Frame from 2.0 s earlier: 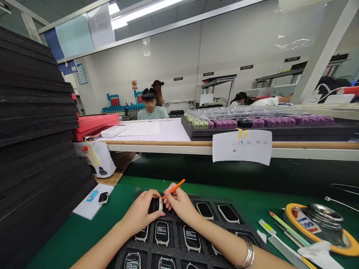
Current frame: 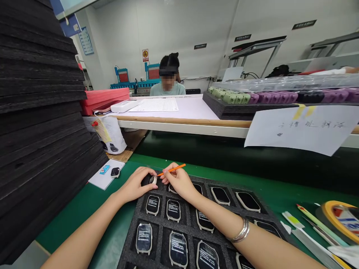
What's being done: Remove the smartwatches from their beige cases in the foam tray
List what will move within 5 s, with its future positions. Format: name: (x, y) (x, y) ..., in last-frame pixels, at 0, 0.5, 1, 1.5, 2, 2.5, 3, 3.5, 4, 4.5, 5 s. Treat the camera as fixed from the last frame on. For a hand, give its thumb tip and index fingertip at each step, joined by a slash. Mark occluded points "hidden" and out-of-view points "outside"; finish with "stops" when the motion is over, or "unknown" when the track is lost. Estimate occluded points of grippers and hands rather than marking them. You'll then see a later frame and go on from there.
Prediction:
orange plastic pry tool: (172, 170) (172, 170) (170, 171) (178, 188) (174, 193) (172, 195) (195, 189) (200, 196) (201, 196) (199, 198) (238, 201)
smartwatch in beige case: (173, 210) (173, 210) (173, 210) (173, 210) (173, 210) (173, 210) (176, 212) (174, 211) (174, 208) (173, 208) (183, 210)
left hand: (157, 186)/(158, 176) (156, 185)/(155, 172) (157, 185)/(155, 173) (157, 216)/(158, 209) (154, 210)/(154, 204) (153, 210)/(151, 193) (178, 224)/(180, 216) (175, 217)/(181, 211) (175, 220)/(177, 211) (176, 220)/(175, 200) (200, 226)/(202, 216)
right hand: (161, 168)/(159, 169) (160, 169)/(159, 171) (159, 170)/(158, 169) (164, 186)/(167, 189) (164, 193)/(163, 194) (162, 195)/(162, 198) (181, 186)/(182, 188) (185, 193)/(190, 199) (186, 193)/(191, 201) (185, 197)/(188, 203) (219, 196)/(220, 202)

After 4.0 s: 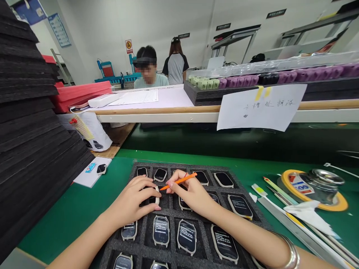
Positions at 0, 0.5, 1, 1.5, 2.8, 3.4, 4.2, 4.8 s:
orange plastic pry tool: (179, 181) (177, 183) (208, 181) (215, 184) (255, 188) (247, 190) (245, 196) (293, 189)
smartwatch in beige case: (185, 203) (185, 203) (185, 203) (178, 198) hidden hidden hidden (182, 197)
smartwatch in beige case: (213, 199) (213, 199) (213, 199) (213, 199) (215, 206) (205, 203) (205, 199) hidden
smartwatch in beige case: (240, 206) (240, 206) (240, 206) (240, 206) (240, 206) (240, 206) (245, 206) (249, 205)
left hand: (158, 207)/(160, 198) (159, 206)/(157, 189) (178, 207)/(181, 199) (186, 208)/(186, 198) (228, 222)/(225, 209) (215, 213)/(215, 205) (215, 212)/(214, 196) (262, 223)/(249, 210)
right hand: (165, 180)/(171, 186) (165, 184)/(168, 189) (192, 178)/(195, 183) (200, 182)/(201, 187) (241, 181)/(233, 185) (233, 184)/(228, 191) (228, 192)/(227, 204) (274, 182)/(262, 183)

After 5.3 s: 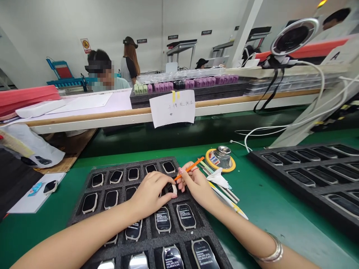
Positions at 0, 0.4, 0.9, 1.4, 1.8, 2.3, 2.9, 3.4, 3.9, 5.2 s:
orange plastic pry tool: (190, 168) (189, 169) (188, 169) (207, 188) (203, 192) (202, 192) (172, 187) (170, 193) (169, 194) (149, 205)
smartwatch in beige case: (163, 219) (163, 219) hidden hidden hidden (165, 223) (155, 224) (156, 222) (155, 220) hidden
left hand: (175, 195)/(175, 184) (174, 196)/(172, 180) (204, 241)/(195, 218) (185, 228)/(188, 217) (182, 227)/(182, 205) (174, 226)/(171, 219) (156, 232)/(159, 221) (156, 233)/(156, 212) (153, 231)/(143, 228) (128, 238)/(123, 220)
right hand: (178, 167)/(181, 173) (177, 169)/(180, 175) (176, 168)/(180, 175) (194, 188)/(193, 197) (189, 193)/(189, 202) (188, 194)/(190, 203) (156, 192)/(161, 196) (154, 199)/(160, 206) (155, 202)/(160, 209) (133, 212)/(138, 218)

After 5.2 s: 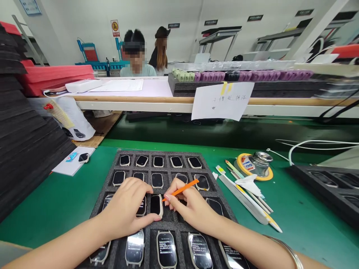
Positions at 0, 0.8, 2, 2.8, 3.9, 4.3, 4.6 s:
orange plastic pry tool: (181, 190) (150, 182) (151, 188) (138, 189) (129, 187) (127, 213) (126, 218)
smartwatch in beige case: (141, 206) (130, 210) (129, 207) (135, 209) stops
smartwatch in beige case: (108, 202) hidden hidden (105, 210) (110, 207) stops
smartwatch in beige case: (100, 254) (100, 254) (100, 254) (100, 254) (100, 246) (99, 245) (97, 243)
left hand: (157, 214)/(152, 197) (138, 215)/(140, 202) (135, 218)/(132, 200) (109, 217)/(111, 209) (109, 266)/(105, 254) (100, 266)/(105, 250) (95, 265)/(98, 247)
right hand: (165, 193)/(169, 199) (131, 186)/(139, 187) (132, 193)/(139, 197) (120, 193)/(121, 195) (114, 196)/(118, 196) (109, 224)/(112, 225) (107, 229)/(112, 231)

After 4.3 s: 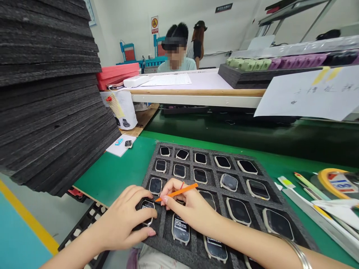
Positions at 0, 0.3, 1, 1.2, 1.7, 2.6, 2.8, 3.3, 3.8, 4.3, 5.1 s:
orange plastic pry tool: (177, 193) (177, 197) (172, 201) (176, 197) (209, 193) (208, 214) (207, 214) (245, 190) (263, 223) (256, 232) (257, 239)
smartwatch in beige case: (181, 229) (181, 229) (181, 229) (181, 229) (178, 229) (172, 225) (172, 224) hidden hidden hidden hidden
smartwatch in beige case: (215, 247) (215, 247) (215, 247) (215, 247) (215, 247) (215, 247) (215, 247) (214, 241) (204, 235) (202, 236) (205, 239)
left hand: (152, 228)/(155, 218) (147, 226)/(149, 214) (150, 229)/(148, 205) (157, 229)/(153, 209) (196, 259)/(189, 235) (178, 244)/(178, 218) (179, 244)/(176, 215) outside/(228, 256) (215, 259)/(218, 243) (211, 255)/(213, 231) (211, 249)/(219, 238)
right hand: (162, 197)/(163, 199) (161, 200)/(164, 204) (156, 205)/(157, 209) (162, 203)/(164, 207) (191, 196)/(192, 198) (187, 216)/(190, 222) (187, 216)/(189, 222) (219, 189)/(217, 191) (231, 216)/(232, 222) (228, 227)/(231, 236) (236, 238)/(244, 250)

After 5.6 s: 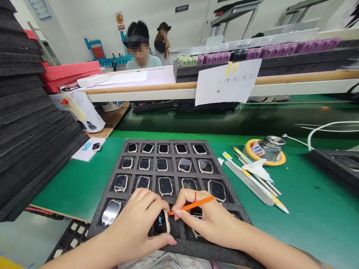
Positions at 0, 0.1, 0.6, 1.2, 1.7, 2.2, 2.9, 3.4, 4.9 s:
orange plastic pry tool: (192, 205) (193, 205) (192, 205) (231, 190) (232, 193) (228, 205) (236, 204) (283, 205) (293, 207)
smartwatch in beige case: (162, 223) (161, 223) (161, 222) hidden hidden hidden hidden hidden (165, 212)
smartwatch in beige case: (196, 216) (196, 216) (196, 216) (198, 224) (188, 215) (191, 220) (195, 222) hidden hidden
left hand: (173, 241)/(168, 216) (173, 240)/(167, 216) (173, 238)/(167, 215) (218, 247)/(201, 218) (201, 235)/(194, 223) (194, 236)/(198, 209) (203, 231)/(204, 212) (251, 251)/(238, 225) outside/(232, 220)
right hand: (175, 209)/(179, 218) (175, 209)/(179, 217) (175, 208)/(178, 216) (206, 185)/(202, 187) (211, 190)/(212, 200) (204, 202)/(209, 216) (213, 198)/(216, 213) (248, 195)/(240, 203) (270, 201)/(257, 217)

